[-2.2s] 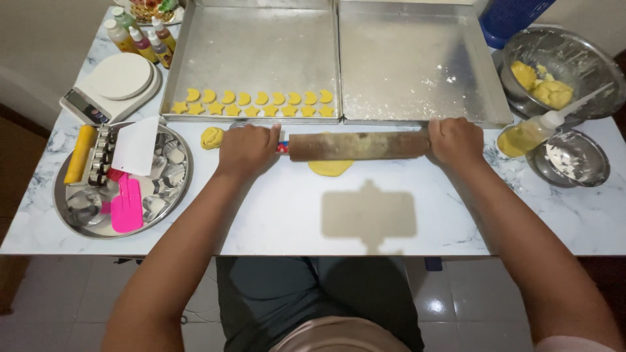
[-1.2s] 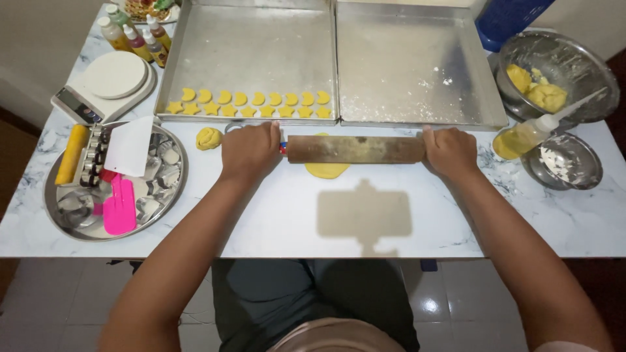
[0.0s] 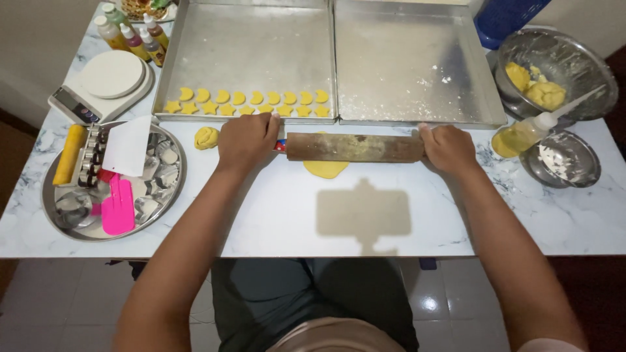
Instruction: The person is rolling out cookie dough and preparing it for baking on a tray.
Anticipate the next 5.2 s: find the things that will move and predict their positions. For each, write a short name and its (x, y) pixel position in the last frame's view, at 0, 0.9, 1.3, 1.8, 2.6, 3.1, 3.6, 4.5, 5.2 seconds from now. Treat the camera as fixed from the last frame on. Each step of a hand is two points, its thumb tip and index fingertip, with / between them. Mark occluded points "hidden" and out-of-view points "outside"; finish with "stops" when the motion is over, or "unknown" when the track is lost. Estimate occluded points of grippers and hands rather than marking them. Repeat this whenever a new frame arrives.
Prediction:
wooden rolling pin with blue floral handles: (355, 148) (367, 94) (363, 102) (377, 94) (387, 89) (372, 138) (365, 146) (368, 160) (367, 176)
flattened yellow dough: (326, 158) (329, 157) (331, 155) (329, 161) (344, 155) (343, 169) stops
left hand: (275, 115)/(269, 133) (343, 146)/(341, 139) (343, 147)/(340, 140) (336, 156)/(338, 152) (335, 137)/(334, 134) (293, 98)/(286, 106) (295, 118)/(280, 142) (289, 139)/(272, 164) (285, 152)/(274, 174)
right hand: (422, 126)/(429, 145) (439, 120)/(432, 147) (436, 116)/(429, 145) (438, 120)/(429, 148) (452, 119)/(436, 142) (439, 128)/(447, 151) (437, 128)/(444, 151) (441, 141)/(447, 162) (442, 156)/(448, 179)

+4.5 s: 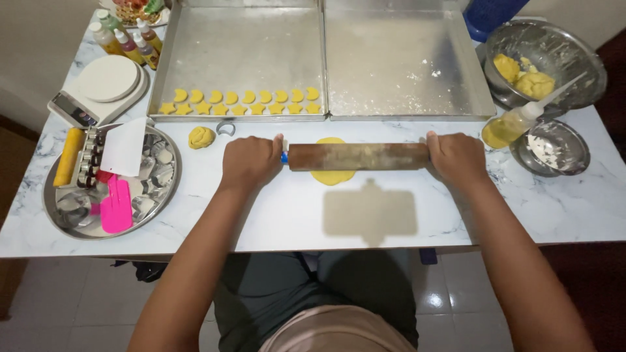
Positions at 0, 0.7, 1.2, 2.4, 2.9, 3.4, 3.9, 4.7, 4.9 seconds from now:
wooden rolling pin with blue floral handles: (359, 156) (358, 171) (358, 161) (356, 149) (357, 182) (353, 155) (354, 165) (358, 184) (356, 168)
left hand: (280, 138)/(265, 163) (276, 151)/(267, 173) (281, 142)/(272, 160) (278, 126)/(268, 147) (275, 163)/(265, 181) (274, 135)/(267, 152) (272, 144)/(266, 161) (274, 167)/(264, 190) (273, 149)/(265, 169)
right hand: (430, 135)/(438, 156) (431, 149)/(439, 172) (430, 144)/(435, 169) (423, 133)/(427, 140) (430, 167)/(442, 190) (423, 132)/(431, 152) (425, 143)/(435, 163) (429, 169)/(440, 193) (425, 146)/(437, 168)

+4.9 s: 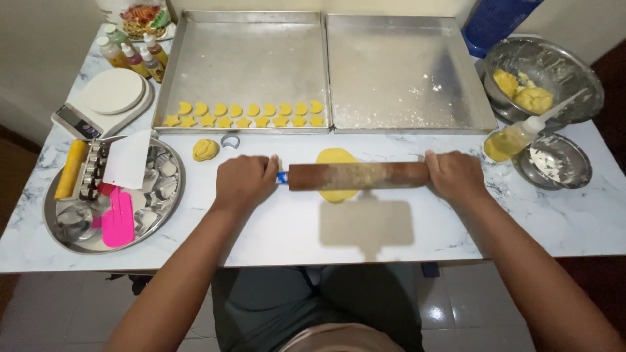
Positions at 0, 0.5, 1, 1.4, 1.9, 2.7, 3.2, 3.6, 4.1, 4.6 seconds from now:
wooden rolling pin with blue floral handles: (358, 176) (359, 191) (355, 161) (358, 173) (353, 170) (354, 184) (353, 163) (354, 177) (354, 178) (354, 86)
left hand: (276, 156)/(268, 176) (274, 174)/(265, 194) (269, 140)/(263, 160) (269, 156)/(263, 174) (266, 150)/(261, 164) (267, 165)/(261, 179) (269, 141)/(266, 157) (271, 158)/(265, 176) (271, 163)/(265, 176) (328, 172)/(331, 160)
right hand: (427, 154)/(438, 176) (431, 173)/(436, 197) (423, 129)/(427, 139) (431, 154)/(435, 172) (426, 151)/(432, 169) (428, 167)/(435, 188) (421, 142)/(430, 161) (425, 158)/(432, 177) (424, 159)/(430, 178) (411, 141)/(419, 136)

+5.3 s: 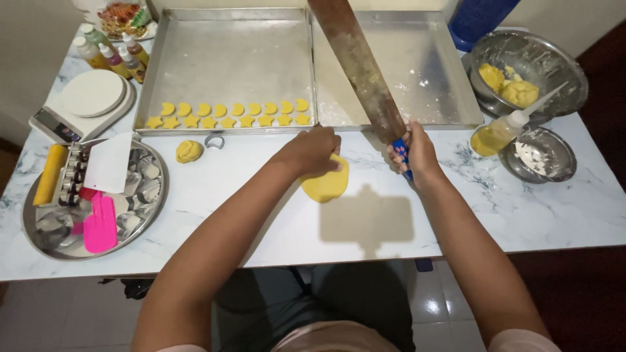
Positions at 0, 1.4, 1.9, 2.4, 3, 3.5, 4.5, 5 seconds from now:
wooden rolling pin with blue floral handles: (359, 61) (347, 90) (337, 149) (336, 149) (336, 153) (339, 159) (335, 153) (337, 168)
flattened yellow dough: (325, 178) (311, 165) stops
left hand: (339, 169)/(333, 157) (294, 136)/(282, 134) (264, 130)/(252, 146) (260, 135)/(244, 152) (260, 136)/(244, 160) (260, 145)/(247, 166) (256, 131)/(250, 154) (256, 150)/(248, 174)
right hand: (411, 120)/(393, 149) (421, 111)/(404, 150) (408, 148)/(411, 145) (403, 125)/(407, 143) (402, 133)/(413, 154) (404, 139)/(417, 156) (402, 128)/(414, 149) (404, 146)/(415, 167)

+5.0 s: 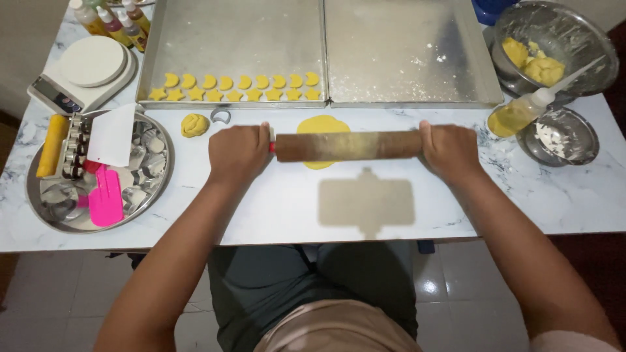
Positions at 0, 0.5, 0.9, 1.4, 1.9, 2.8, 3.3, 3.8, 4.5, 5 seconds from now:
wooden rolling pin with blue floral handles: (349, 146) (352, 159) (348, 133) (353, 157) (349, 142) (348, 152) (346, 133) (349, 147) (351, 161) (348, 145)
left hand: (267, 124)/(258, 149) (267, 141)/(258, 167) (263, 107)/(256, 131) (267, 144)/(256, 164) (265, 126)/(258, 145) (260, 143)/(257, 158) (267, 114)/(255, 132) (270, 134)/(262, 140) (272, 155)/(264, 160) (267, 132)/(260, 142)
right hand: (421, 124)/(430, 148) (427, 134)/(431, 156) (421, 106)/(429, 128) (428, 135)/(441, 157) (427, 124)/(434, 139) (422, 131)/(430, 148) (419, 103)/(426, 122) (423, 125)/(433, 146) (428, 146)/(431, 160) (422, 121)/(428, 141)

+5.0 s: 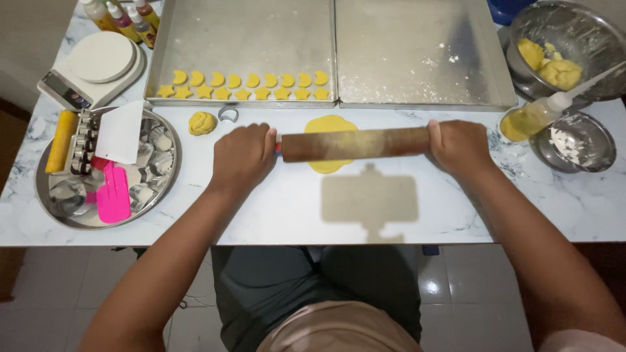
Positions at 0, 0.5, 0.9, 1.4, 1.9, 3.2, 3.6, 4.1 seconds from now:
wooden rolling pin with blue floral handles: (355, 145) (354, 137) (356, 142) (391, 54) (454, 30) (465, 24) (468, 24) (438, 30)
left hand: (273, 130)/(266, 140) (271, 117)/(265, 131) (275, 126)/(269, 142) (317, 143)/(300, 120) (327, 135)/(309, 115) (347, 154)/(346, 137) (339, 154)/(349, 138) (333, 127)/(326, 125)
right hand: (431, 122)/(436, 142) (430, 113)/(435, 132) (434, 121)/(444, 140) (471, 97)/(462, 120) (461, 104)/(451, 121) (465, 105)/(454, 127) (471, 105)/(456, 128) (474, 105)/(460, 120)

